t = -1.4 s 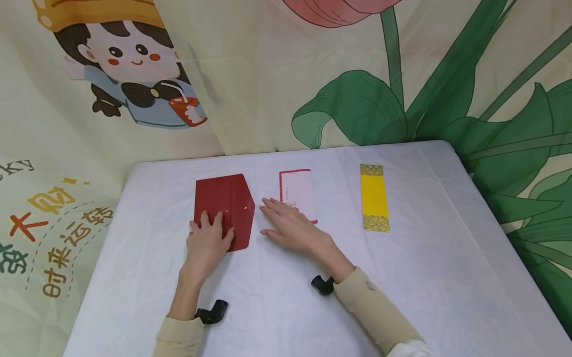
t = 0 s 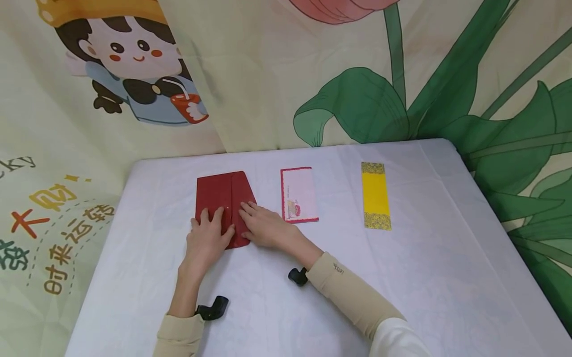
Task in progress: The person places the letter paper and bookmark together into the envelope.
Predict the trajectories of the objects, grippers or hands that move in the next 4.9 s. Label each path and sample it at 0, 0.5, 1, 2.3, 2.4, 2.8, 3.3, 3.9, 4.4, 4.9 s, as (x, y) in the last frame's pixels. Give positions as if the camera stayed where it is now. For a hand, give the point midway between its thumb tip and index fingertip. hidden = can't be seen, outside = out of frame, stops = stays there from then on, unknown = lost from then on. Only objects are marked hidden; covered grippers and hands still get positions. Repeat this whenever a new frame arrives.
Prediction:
red-bordered letter paper: (299, 194) (299, 194) (299, 194) (299, 194) (299, 194) (299, 194) (298, 195) (295, 196) (289, 196) (278, 196)
left hand: (214, 218) (218, 221) (223, 228) stops
right hand: (229, 222) (229, 222) (229, 222) (246, 220) (251, 217) (276, 202) (287, 202) (293, 197) (289, 195) (278, 196)

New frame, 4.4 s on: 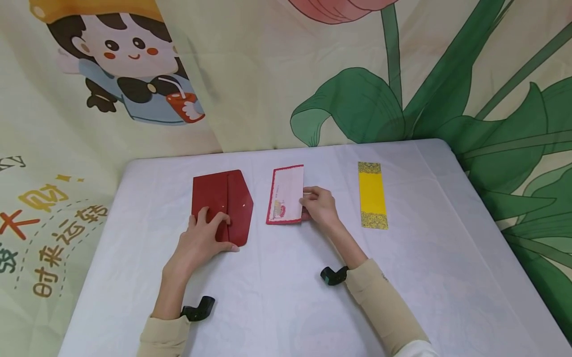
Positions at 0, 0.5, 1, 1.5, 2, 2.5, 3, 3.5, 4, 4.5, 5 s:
red-bordered letter paper: (286, 195) (276, 196) (258, 200) (246, 203) (240, 204) (237, 204) (232, 205) (229, 206) stops
right hand: (286, 195) (275, 195) (259, 198) (246, 201) (238, 202) (234, 203) (225, 205) (219, 207) (216, 209) (218, 210) (246, 207)

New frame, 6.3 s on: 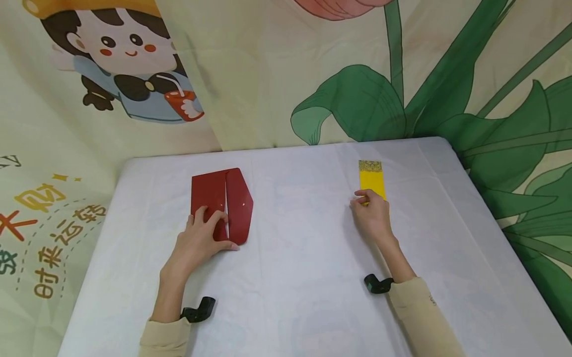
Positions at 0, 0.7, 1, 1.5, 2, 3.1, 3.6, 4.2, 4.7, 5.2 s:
yellow bookmark: (373, 190) (373, 190) (373, 193) (375, 196) (374, 196) (354, 192) (340, 192) (325, 193) (310, 195) (296, 197)
right hand: (337, 198) (360, 198) (361, 199) (360, 203) (365, 198) (348, 192) (335, 193) (320, 193) (305, 195) (290, 196)

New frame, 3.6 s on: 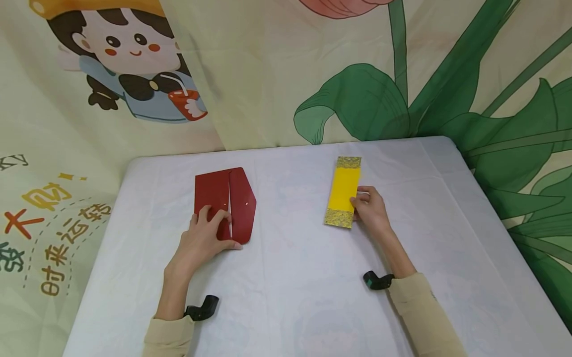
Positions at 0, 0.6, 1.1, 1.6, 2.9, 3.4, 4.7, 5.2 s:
yellow bookmark: (343, 191) (328, 192) (313, 195) (299, 196) (266, 200) (254, 201) (241, 203) (237, 204)
right hand: (338, 192) (323, 193) (308, 194) (293, 196) (261, 199) (250, 201) (236, 203) (230, 205)

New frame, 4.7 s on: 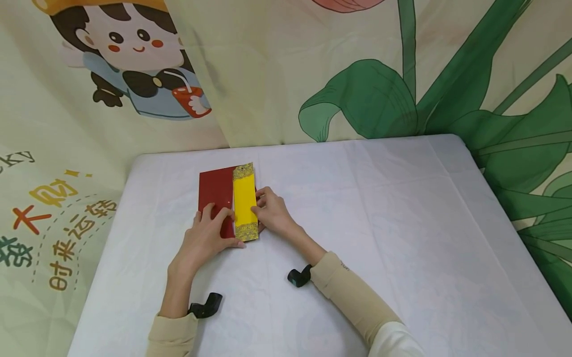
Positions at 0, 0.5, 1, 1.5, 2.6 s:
right hand: (240, 201) (233, 203) (232, 204) (226, 205) (224, 206)

